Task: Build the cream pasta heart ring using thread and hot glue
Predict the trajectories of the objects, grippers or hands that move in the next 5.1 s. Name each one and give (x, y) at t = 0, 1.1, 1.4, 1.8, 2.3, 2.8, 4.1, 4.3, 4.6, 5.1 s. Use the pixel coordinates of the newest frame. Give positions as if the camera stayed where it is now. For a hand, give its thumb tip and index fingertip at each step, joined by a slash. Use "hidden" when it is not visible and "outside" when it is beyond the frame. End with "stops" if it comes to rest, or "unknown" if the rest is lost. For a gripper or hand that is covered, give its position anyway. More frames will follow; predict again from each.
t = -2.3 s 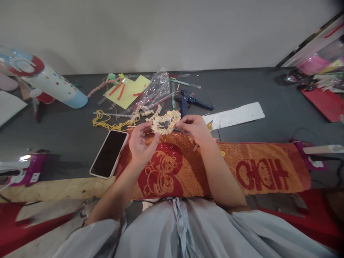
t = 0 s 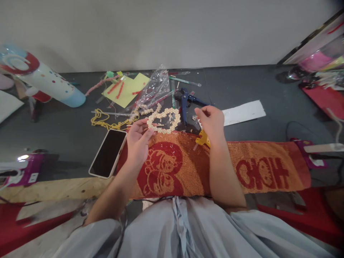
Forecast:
cream pasta heart ring: (164, 121) (164, 119) (163, 119) (162, 117) (157, 120) (155, 122) (162, 118) stops
left hand: (154, 127)/(147, 121) (155, 130)/(146, 121) (153, 128)/(146, 121) (153, 127)/(147, 118) (160, 130)/(158, 128) (161, 132)/(159, 129) (164, 132)/(160, 133) (164, 133)/(158, 139) (157, 127)/(153, 127) (154, 126)/(150, 119)
right hand: (195, 109)/(197, 115) (167, 131)/(175, 128) (167, 131)/(174, 129) (168, 121)/(174, 129) (161, 127)/(168, 131) (158, 128)/(167, 135) (172, 118)/(174, 117) stops

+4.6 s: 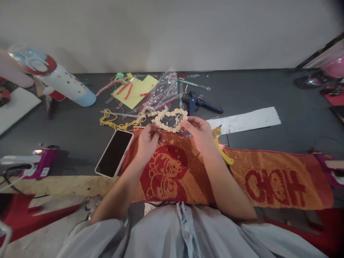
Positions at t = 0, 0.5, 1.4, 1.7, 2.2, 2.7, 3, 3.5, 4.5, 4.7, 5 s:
left hand: (164, 130)/(159, 130) (160, 129)/(157, 122) (158, 128)/(153, 115) (159, 129)/(153, 116) (158, 129)/(152, 115) (158, 136)/(154, 116) (162, 139)/(152, 115) (165, 140)/(150, 120) (171, 142)/(159, 125) (167, 140)/(152, 120) (163, 136)/(148, 118)
right hand: (181, 121)/(184, 121) (181, 121)/(183, 121) (175, 131)/(178, 109) (178, 129)/(178, 110) (179, 128)/(178, 115) (188, 128)/(178, 126) (187, 128)/(175, 125) (189, 121)/(187, 121) (184, 125)/(182, 131) (193, 119)/(193, 124) (192, 119)/(196, 124)

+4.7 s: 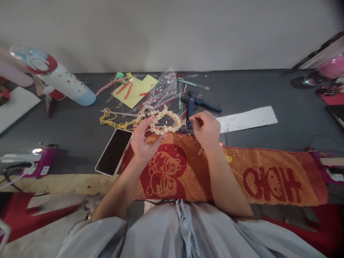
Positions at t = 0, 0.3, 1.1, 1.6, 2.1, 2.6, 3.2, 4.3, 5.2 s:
cream pasta heart ring: (165, 123) (163, 120) (165, 122) (168, 126) (171, 130) (171, 130) (164, 123) (161, 122) (166, 129)
left hand: (166, 138)/(151, 119) (162, 134)/(148, 116) (162, 136)/(148, 117) (170, 141)/(157, 126) (175, 145)/(167, 136) (176, 147)/(168, 137) (165, 139)/(149, 123) (164, 138)/(145, 124) (170, 144)/(158, 138)
right hand: (192, 117)/(192, 122) (191, 118)/(195, 123) (186, 119)/(186, 125) (181, 122)/(180, 122) (183, 122)/(180, 126) (183, 122)/(182, 128) (211, 108)/(210, 114) (183, 121)/(182, 126) (180, 125)/(182, 127)

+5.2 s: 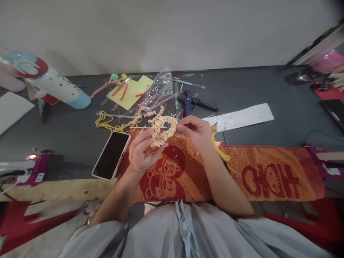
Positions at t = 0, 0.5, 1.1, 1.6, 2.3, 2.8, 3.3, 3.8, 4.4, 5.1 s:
cream pasta heart ring: (162, 130) (163, 130) (157, 124) (159, 126) (156, 124) (154, 123) (155, 123) (159, 123) (156, 120) (161, 122)
left hand: (167, 146)/(154, 141) (167, 145)/(155, 139) (158, 138)/(140, 128) (163, 141)/(144, 133) (158, 139)/(140, 129) (153, 136)/(137, 125) (155, 136)/(139, 126) (158, 137)/(142, 125) (151, 128)/(140, 121) (161, 136)/(146, 124)
right hand: (177, 126)/(179, 128) (178, 125)/(179, 128) (189, 114)/(191, 125) (172, 127)/(174, 129) (194, 115)/(196, 120) (187, 122)/(185, 118) (175, 126)/(172, 122) (181, 123)/(180, 127) (190, 120)/(188, 119) (172, 133)/(169, 111)

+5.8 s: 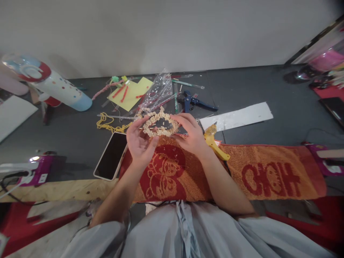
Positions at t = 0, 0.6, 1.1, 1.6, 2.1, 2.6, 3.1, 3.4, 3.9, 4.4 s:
cream pasta heart ring: (161, 125) (159, 123) (159, 121) (154, 121) (156, 123) (160, 125) (162, 128) (165, 135) (164, 141) (164, 141)
left hand: (161, 140)/(142, 122) (158, 139)/(147, 123) (163, 134)/(157, 128) (158, 131)/(154, 124) (157, 132)/(154, 124) (161, 135)/(157, 126) (169, 141)/(161, 129) (163, 137)/(157, 124) (164, 133)/(159, 131) (165, 132)/(161, 132)
right hand: (171, 133)/(167, 117) (168, 135)/(168, 114) (167, 132)/(169, 116) (166, 134)/(167, 116) (178, 122)/(176, 119) (173, 128)/(171, 117) (173, 125)/(173, 121) (170, 131)/(167, 126) (166, 132)/(165, 129) (167, 132)/(166, 128)

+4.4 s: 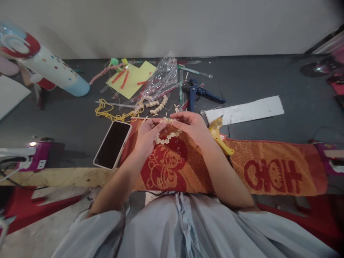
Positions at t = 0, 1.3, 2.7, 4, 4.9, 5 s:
cream pasta heart ring: (167, 132) (164, 114) (173, 116) (173, 117) (164, 108) (162, 109)
left hand: (168, 122)/(163, 122) (157, 119)/(149, 111) (163, 121)/(159, 117) (153, 116)/(155, 117) (162, 119)/(158, 113) (159, 118)/(155, 112)
right hand: (170, 123)/(170, 118) (172, 129)/(168, 111) (185, 110)/(183, 119) (187, 106)/(180, 115) (175, 113)/(174, 117) (171, 116)/(171, 120)

